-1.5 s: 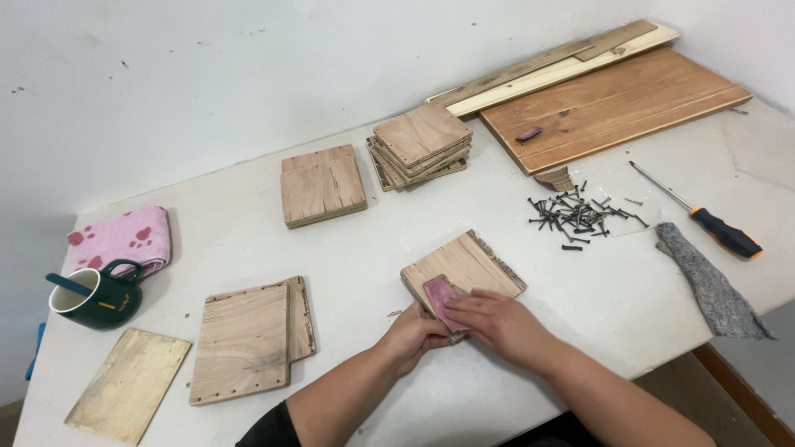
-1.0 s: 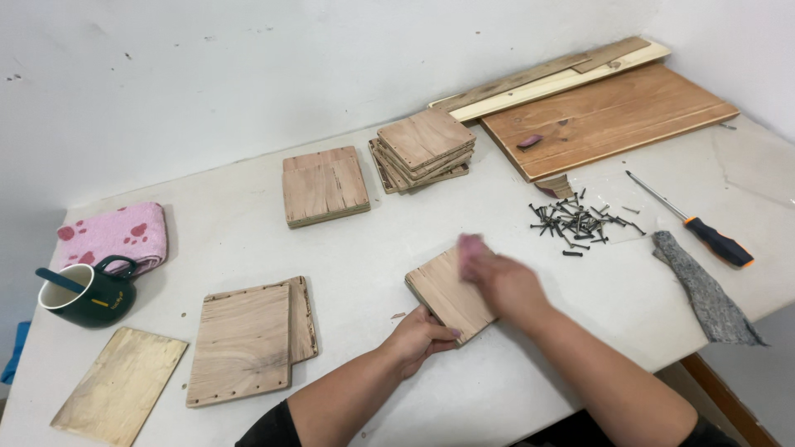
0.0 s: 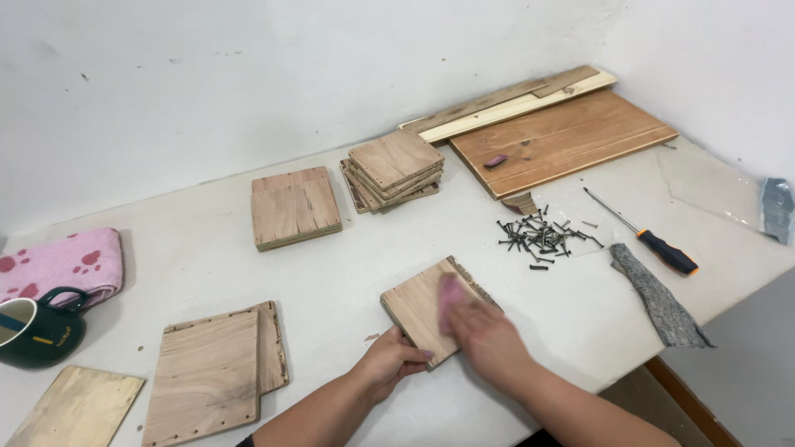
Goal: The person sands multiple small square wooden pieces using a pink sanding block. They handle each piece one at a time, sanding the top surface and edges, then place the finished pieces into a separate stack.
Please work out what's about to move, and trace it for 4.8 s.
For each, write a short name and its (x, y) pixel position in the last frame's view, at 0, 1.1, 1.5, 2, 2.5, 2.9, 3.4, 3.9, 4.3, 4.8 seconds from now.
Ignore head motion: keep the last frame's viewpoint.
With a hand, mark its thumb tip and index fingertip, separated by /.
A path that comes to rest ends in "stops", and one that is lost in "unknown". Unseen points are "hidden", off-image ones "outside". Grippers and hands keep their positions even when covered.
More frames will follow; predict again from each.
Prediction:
small square plywood piece: (439, 309) (442, 311) (448, 322) (449, 317) (454, 320) (455, 317) (447, 322) (453, 317) (456, 318) (452, 331)
pink sanding pad: (452, 302) (480, 289) (474, 318) (475, 283) (430, 333) (428, 313) (471, 292) (454, 326) (442, 323) (487, 301)
right hand: (457, 333)/(448, 330) (480, 311)/(479, 311) (482, 351)/(476, 348) (481, 310)/(471, 300) (448, 363)/(429, 347) (434, 344)/(427, 317) (457, 325)/(469, 316) (433, 360)/(457, 358) (432, 371)/(439, 342) (465, 341)/(480, 303)

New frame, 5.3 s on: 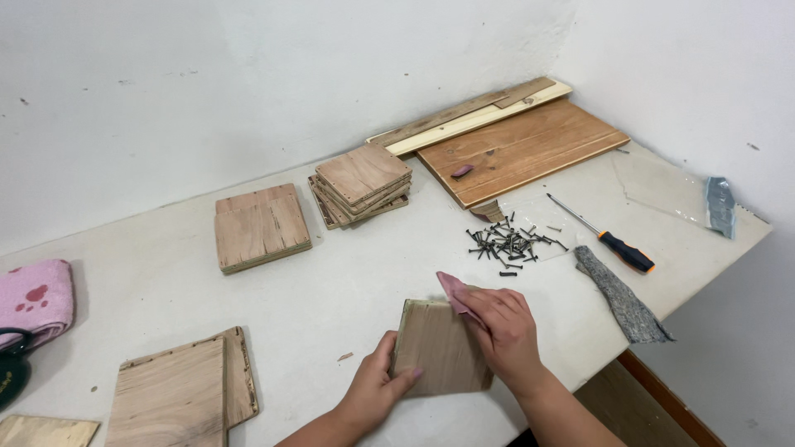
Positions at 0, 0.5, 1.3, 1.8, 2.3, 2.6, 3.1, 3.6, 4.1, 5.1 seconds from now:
small square plywood piece: (442, 348) (440, 350) (407, 360) (393, 353) (383, 358) (391, 357) (379, 354) (380, 359) (378, 357) (376, 352)
pink sanding pad: (457, 294) (454, 307) (427, 360) (400, 351) (399, 346) (400, 334) (392, 369) (396, 341) (397, 380) (385, 402)
left hand: (421, 369)/(414, 340) (425, 351)/(412, 343) (399, 329)/(378, 285) (386, 320)/(408, 339) (375, 318)/(378, 289) (394, 329)/(384, 287) (380, 325)/(374, 285) (382, 327)/(375, 288) (374, 327)/(364, 283) (367, 317)/(360, 282)
right hand: (468, 309)/(458, 294) (459, 340)/(451, 317) (438, 372)/(418, 352) (407, 386)/(393, 361) (401, 381)/(391, 352) (393, 348)/(387, 341) (386, 365)/(396, 399) (389, 327)/(400, 352) (391, 371)/(403, 396) (378, 393)/(379, 431)

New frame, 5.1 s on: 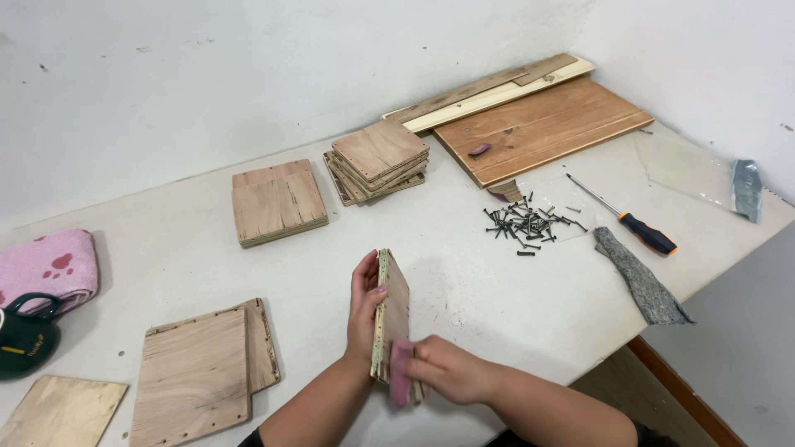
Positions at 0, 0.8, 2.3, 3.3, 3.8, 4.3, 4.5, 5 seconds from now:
small square plywood piece: (391, 323) (394, 324) (384, 322) (381, 329) (437, 291) (437, 287) (435, 283) (442, 276)
pink sanding pad: (401, 370) (410, 299) (399, 346) (479, 288) (461, 266) (471, 265) (459, 281) (397, 291)
left hand: (383, 289)/(376, 255) (401, 293)/(391, 251) (379, 292)/(377, 254) (377, 289)/(378, 284) (427, 301)/(425, 280) (425, 301)/(428, 286) (424, 296)/(423, 285) (407, 305)/(401, 318)
right hand: (395, 361)/(394, 397) (401, 296)/(402, 320) (392, 341)/(392, 373) (490, 303)/(478, 284) (487, 285)/(475, 268) (493, 286)/(482, 265) (472, 288)/(460, 277) (413, 320)/(392, 298)

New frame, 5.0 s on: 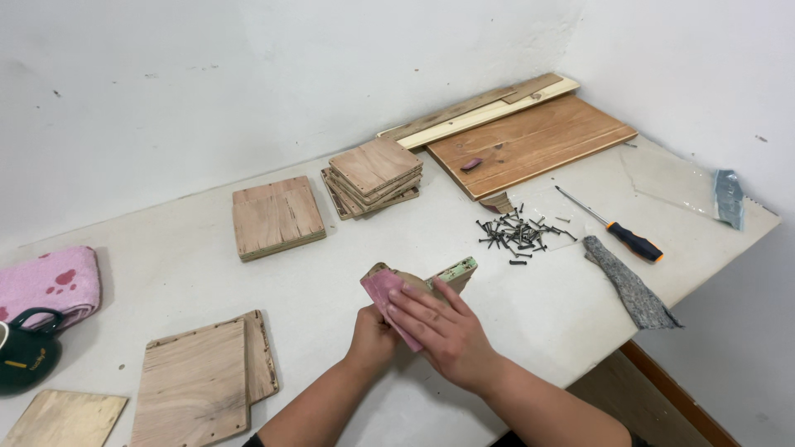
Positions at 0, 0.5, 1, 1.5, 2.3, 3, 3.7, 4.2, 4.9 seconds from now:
small square plywood piece: (437, 288) (428, 284) (431, 283) (426, 289) (421, 294) (421, 303) (418, 292) (407, 292) (415, 292)
pink sanding pad: (393, 303) (394, 289) (391, 292) (463, 295) (456, 295) (451, 270) (447, 270) (448, 251) (450, 258)
left hand: (404, 318)/(399, 330) (412, 312)/(397, 324) (403, 318)/(392, 329) (415, 309)/(414, 296) (410, 312)/(410, 297) (416, 314)/(420, 293) (407, 303)/(408, 287) (406, 302)/(388, 283) (418, 324)/(409, 296)
right hand: (409, 331)/(388, 309) (405, 314)/(390, 292) (408, 314)/(387, 296) (460, 287)/(448, 282) (464, 295)/(452, 282) (461, 276)/(448, 265) (463, 278)/(445, 266) (463, 274)/(450, 245) (451, 279)/(444, 255)

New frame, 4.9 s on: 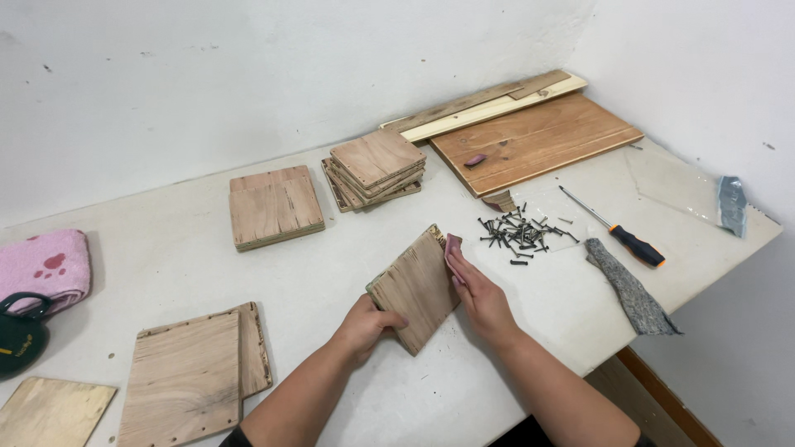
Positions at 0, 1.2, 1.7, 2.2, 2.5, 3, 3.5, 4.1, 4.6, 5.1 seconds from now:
small square plywood piece: (416, 289) (431, 290) (426, 285) (430, 289) (431, 289) (429, 289) (425, 287) (418, 259) (434, 289) (440, 293)
pink sanding pad: (453, 256) (467, 279) (471, 272) (479, 269) (481, 263) (472, 277) (466, 269) (458, 297) (466, 281) (472, 295)
left hand: (418, 322)/(409, 293) (412, 318)/(410, 312) (410, 317)/(406, 309) (414, 319)/(409, 316) (413, 321)/(409, 318) (413, 320)/(408, 317) (409, 319)/(403, 316) (410, 280)/(396, 263) (417, 311)/(415, 285) (419, 313)/(417, 299)
right hand: (454, 278)/(447, 253) (479, 265)/(457, 278) (482, 264)/(478, 294) (488, 264)/(476, 295) (496, 257)/(482, 287) (479, 268)/(476, 299) (468, 285)/(461, 270) (471, 278)/(453, 271) (481, 276)/(463, 288) (488, 293)/(471, 293)

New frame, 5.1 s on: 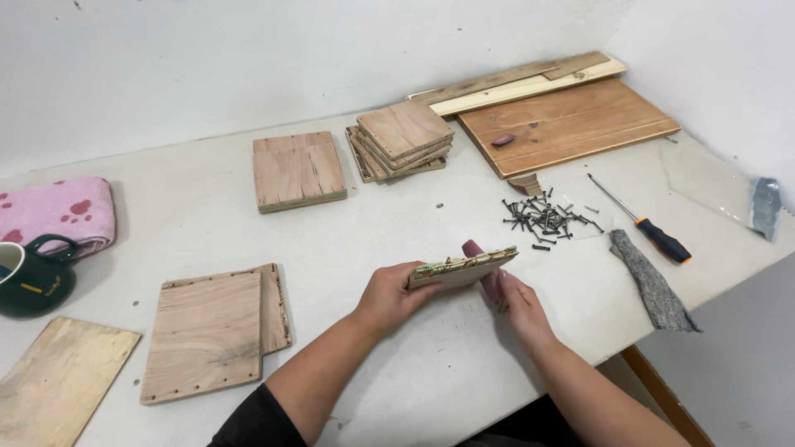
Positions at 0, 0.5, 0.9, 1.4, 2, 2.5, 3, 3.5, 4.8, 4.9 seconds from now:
small square plywood piece: (461, 271) (452, 270) (450, 275) (452, 273) (448, 272) (445, 272) (443, 273) (447, 273) (433, 284) (433, 284)
pink sanding pad: (488, 277) (424, 256) (433, 262) (451, 254) (440, 253) (428, 255) (427, 249) (439, 255) (451, 318) (460, 308)
left hand: (437, 289)/(437, 275) (436, 286)/(431, 278) (434, 291)/(429, 284) (438, 287)/(434, 276) (436, 287)/(428, 277) (436, 286)/(424, 284) (432, 287)/(421, 282) (434, 287)/(429, 281) (425, 304)/(438, 287) (424, 304)/(438, 287)
right hand: (505, 276)/(487, 276) (439, 277)/(429, 261) (446, 269)/(440, 261) (461, 262)/(461, 257) (450, 255)/(449, 251) (436, 267)/(436, 263) (445, 253)/(446, 251) (443, 265)/(443, 263) (464, 351)/(447, 328) (467, 335)/(449, 314)

